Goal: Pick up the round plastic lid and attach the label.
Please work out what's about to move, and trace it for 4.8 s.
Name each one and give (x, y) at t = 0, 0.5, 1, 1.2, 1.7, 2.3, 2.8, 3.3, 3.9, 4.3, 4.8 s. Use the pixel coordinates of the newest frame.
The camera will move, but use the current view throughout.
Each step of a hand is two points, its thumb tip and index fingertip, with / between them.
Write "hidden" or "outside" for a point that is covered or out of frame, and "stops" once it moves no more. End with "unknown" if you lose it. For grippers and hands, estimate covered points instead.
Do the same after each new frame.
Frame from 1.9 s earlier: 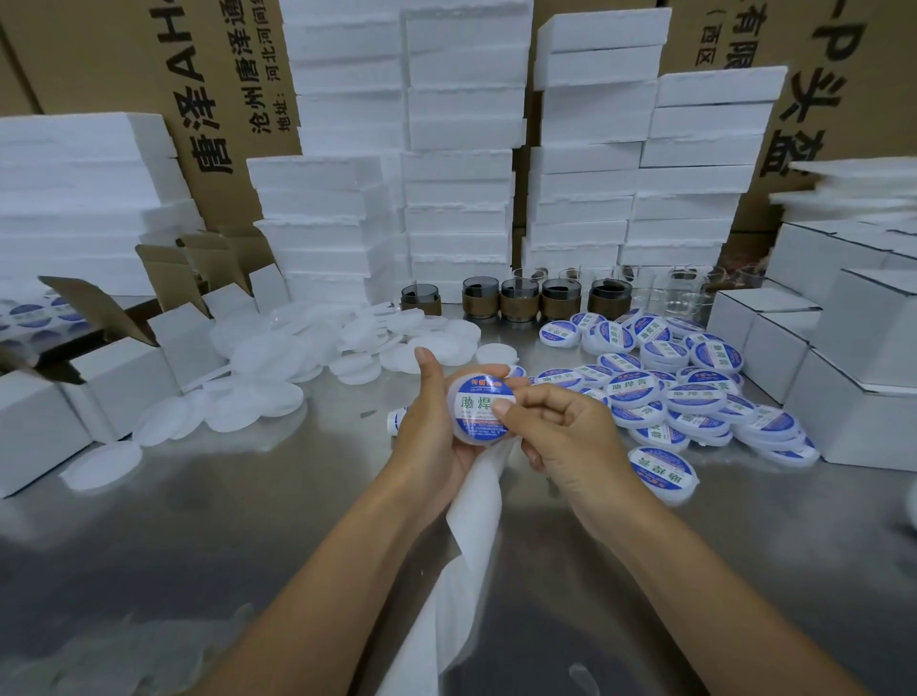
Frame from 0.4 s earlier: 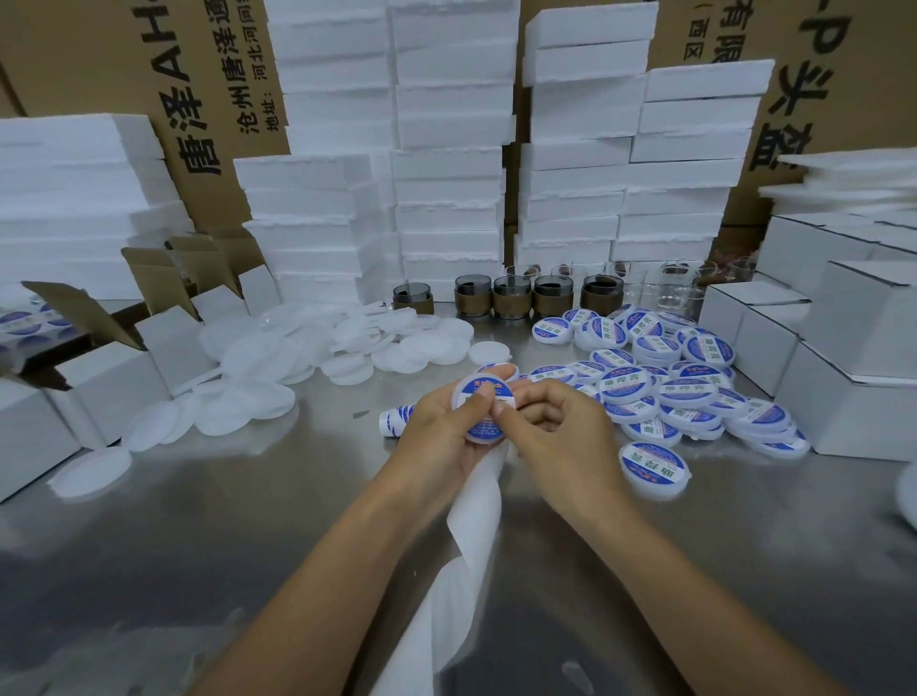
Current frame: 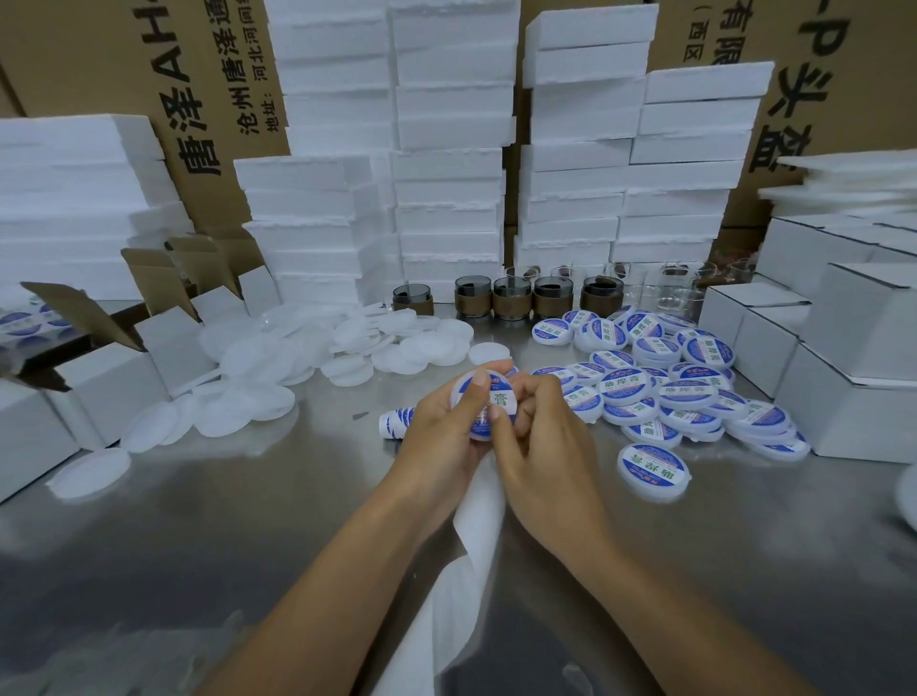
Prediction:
round plastic lid with blue label: (483, 405) (480, 412) (490, 414) (500, 402) (498, 395) (488, 387) (683, 393) (668, 400) (646, 411) (627, 420) (627, 420)
round plastic lid: hidden hidden hidden hidden hidden hidden hidden (257, 399) (266, 391) (469, 376) (458, 407)
left hand: (486, 373)/(514, 365) (497, 384)/(514, 374) (492, 367)/(524, 372) (495, 377)/(518, 380) (496, 390)/(500, 380) (494, 403)/(493, 372) (442, 374)/(449, 354) (291, 398)/(292, 380) (288, 377)/(291, 375) (444, 344)/(455, 351) (469, 364)/(484, 367)
right hand: (491, 401)/(501, 392) (497, 390)/(516, 382) (496, 387)/(486, 404) (511, 377)/(504, 402) (503, 388)/(503, 392) (499, 399)/(506, 374) (656, 380)/(674, 363) (593, 390)/(587, 373) (564, 398)/(553, 382) (510, 391)/(510, 369) (479, 411)/(477, 408)

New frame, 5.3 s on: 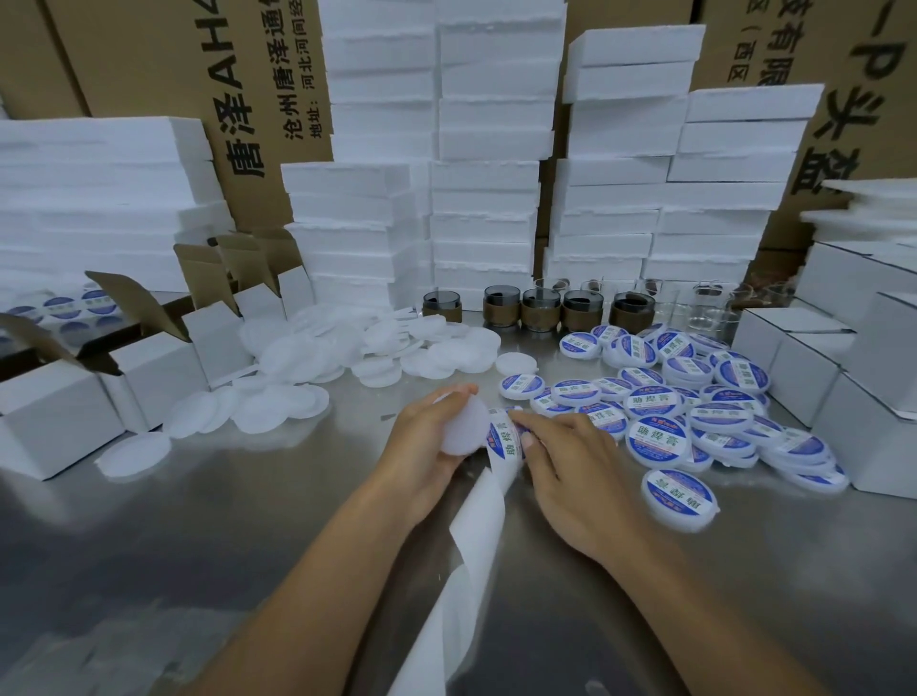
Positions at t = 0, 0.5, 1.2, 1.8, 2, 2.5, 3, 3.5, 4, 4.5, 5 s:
round plastic lid: (461, 425) (454, 435) (474, 445) (477, 443) (477, 443) (463, 435) (444, 427) (467, 413) (491, 422) (494, 427) (501, 431)
round blue and white label: (502, 439) (546, 414) (526, 430) (528, 433) (529, 433) (523, 414) (588, 384) (517, 392) (495, 418) (495, 424) (501, 430)
label roll with white backing strip: (480, 519) (520, 513) (488, 521) (488, 521) (487, 521) (477, 511) (472, 509) (485, 522) stops
left hand: (469, 390)/(481, 387) (469, 400)/(478, 398) (505, 402)/(519, 410) (510, 403)/(522, 411) (511, 403)/(521, 413) (491, 390)/(500, 399) (471, 381)/(471, 396) (432, 348)/(489, 365) (444, 356)/(515, 382) (453, 360)/(520, 384) (496, 375)/(532, 389)
right hand: (525, 427)/(508, 389) (561, 395)/(564, 380) (521, 427)/(525, 384) (526, 430)/(532, 403) (524, 434)/(533, 410) (543, 431)/(536, 426) (600, 391)/(611, 394) (528, 401)/(539, 400) (501, 415)/(517, 419) (499, 423)/(515, 425) (502, 427)/(520, 433)

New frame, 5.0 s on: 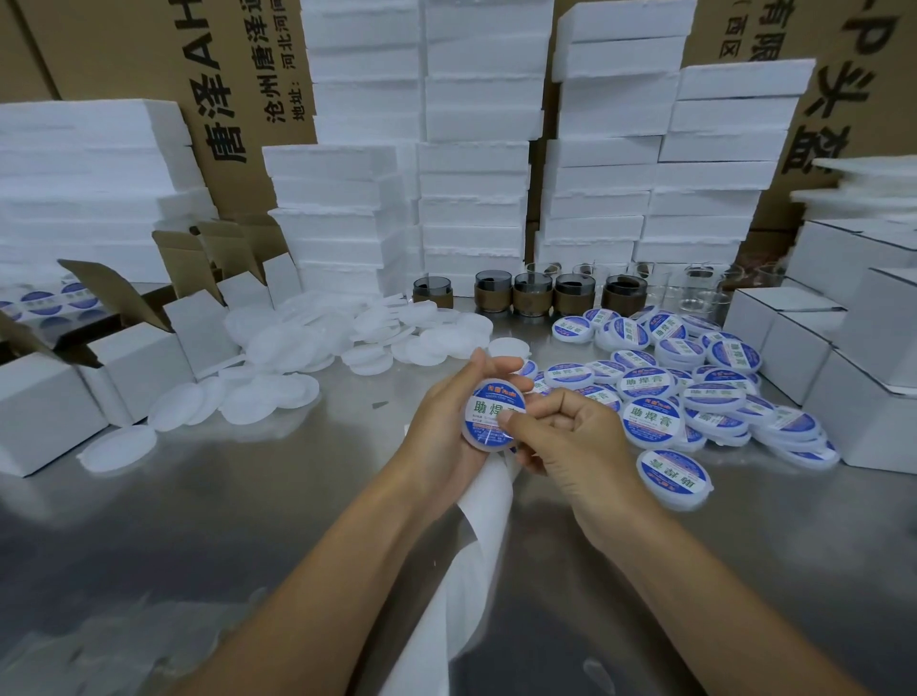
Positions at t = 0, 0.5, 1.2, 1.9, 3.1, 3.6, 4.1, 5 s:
round plastic lid: (494, 415) (500, 415) (493, 417) (520, 386) (644, 395) stops
round plastic lid: hidden hidden hidden hidden (279, 390) (275, 387) (283, 374) (504, 381)
round blue and white label: (494, 413) (500, 415) (493, 417) (520, 385) (644, 394) stops
left hand: (488, 358)/(525, 371) (511, 386)/(534, 361) (511, 380)/(523, 358) (537, 408)/(526, 375) (451, 364)/(450, 348) (301, 378)/(291, 357) (318, 373)/(291, 346) (506, 362)/(512, 352)
right hand: (495, 410)/(513, 417) (519, 393)/(521, 417) (508, 394)/(499, 411) (540, 373)/(529, 389) (655, 376)/(671, 356) (625, 376)/(668, 328) (608, 380)/(630, 332) (529, 383)/(525, 363)

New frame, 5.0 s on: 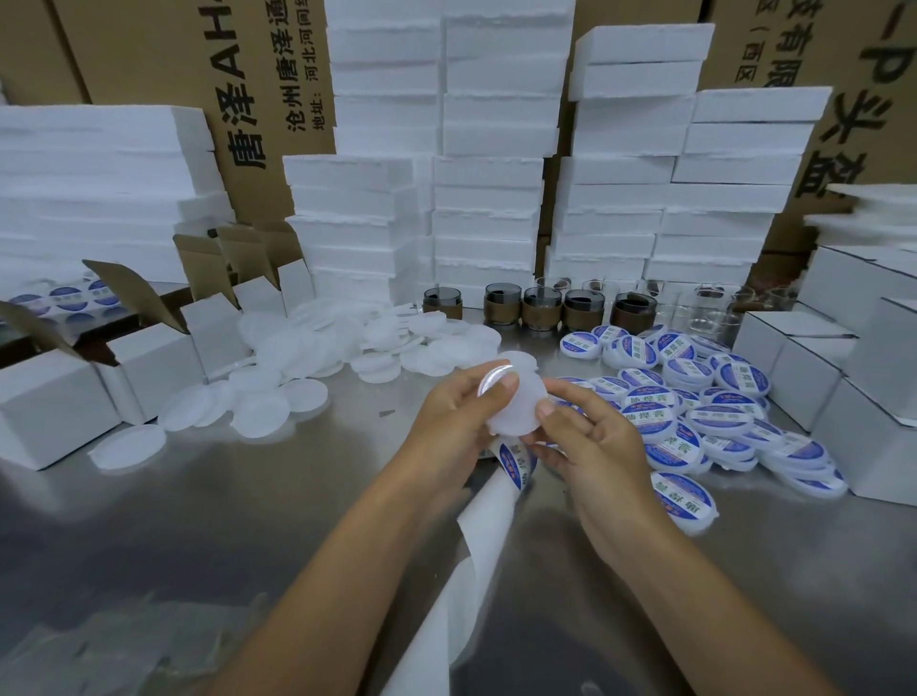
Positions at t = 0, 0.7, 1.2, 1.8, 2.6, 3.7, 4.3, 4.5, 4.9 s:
round plastic lid: (512, 399) (483, 420) (459, 418) (480, 454) (481, 442) (446, 421) (496, 416) stops
round blue and white label: (513, 464) (513, 464) (531, 446) (549, 436) (536, 439) (574, 386) (508, 409) (506, 414) (504, 419)
label roll with white backing strip: (489, 521) (489, 521) (482, 514) (513, 520) (470, 513) (483, 510) (493, 527) stops
left hand: (514, 378)/(520, 368) (485, 388)/(506, 379) (471, 375)/(475, 374) (517, 410)/(519, 439) (509, 407)/(520, 416) (473, 381)/(472, 392) (454, 358)/(520, 372) (449, 358)/(520, 374) (457, 360)/(521, 378)
right hand: (536, 400)/(532, 379) (539, 428)/(536, 392) (548, 420)/(543, 392) (563, 407)/(568, 379) (521, 438)/(525, 405) (603, 364)/(581, 394) (516, 407)/(519, 405) (512, 408)/(518, 409) (511, 411)/(519, 412)

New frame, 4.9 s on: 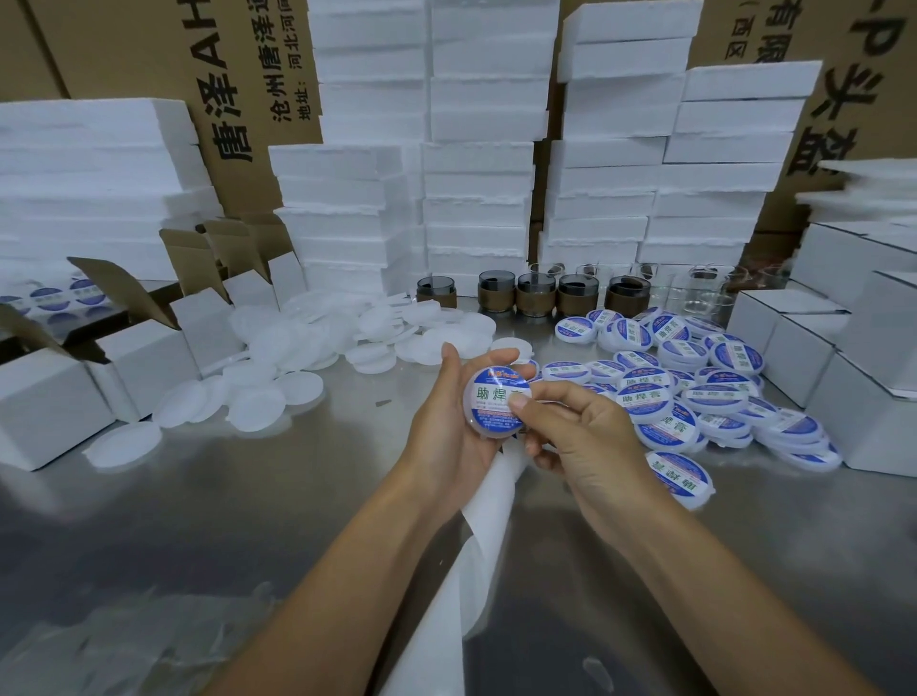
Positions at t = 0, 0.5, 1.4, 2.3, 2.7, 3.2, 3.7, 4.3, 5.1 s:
round plastic lid: (497, 402) (503, 404) (509, 406) (512, 413) (510, 397) (528, 376) (523, 378) (658, 385) (634, 392)
round blue and white label: (499, 399) (503, 403) (509, 404) (512, 413) (510, 397) (528, 375) (523, 376) (658, 383) (634, 389)
left hand: (451, 346)/(517, 362) (504, 404)/(528, 363) (528, 397)/(538, 357) (515, 371)/(542, 362) (509, 370)/(532, 358) (531, 386)/(533, 361) (528, 395)/(522, 369) (408, 369)/(408, 352) (275, 410)/(284, 397)
right hand: (507, 394)/(515, 396) (508, 398)/(515, 399) (527, 394)/(526, 398) (519, 380)/(508, 403) (508, 393)/(509, 389) (536, 376)/(542, 368) (527, 396)/(538, 373) (676, 382)/(697, 366) (675, 380)/(669, 360)

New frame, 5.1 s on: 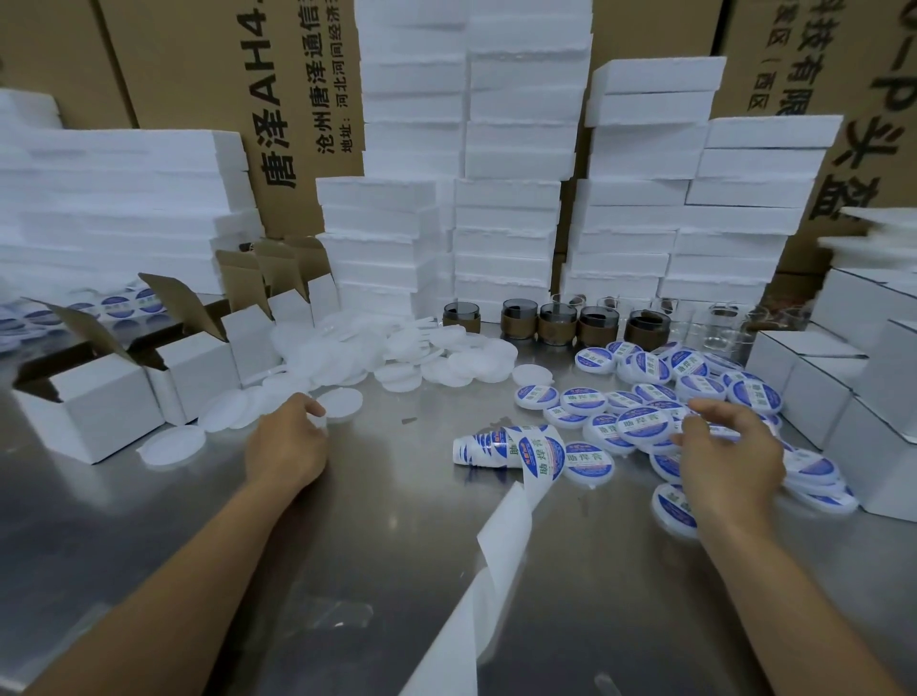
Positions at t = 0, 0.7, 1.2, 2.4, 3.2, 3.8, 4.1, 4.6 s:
round plastic lid: (304, 418) (531, 429) (501, 434) (486, 469) (484, 467) (462, 457) (458, 434) (496, 443)
round blue and white label: (542, 455) (542, 455) (537, 462) (535, 447) (533, 453) (569, 415) (577, 390) (503, 438)
left hand: (309, 421)/(318, 410) (505, 413)/(533, 406) (495, 398)/(523, 401) (518, 427)/(531, 435) (519, 429)/(527, 439) (495, 415)/(503, 428) (435, 362)/(454, 387) (443, 373)/(513, 408)
right hand: (691, 415)/(686, 395) (548, 432)/(537, 421) (561, 422)/(557, 424) (546, 440)/(547, 401) (554, 447)/(542, 433) (587, 418)/(580, 417) (594, 397)/(592, 389) (509, 431)/(514, 432)

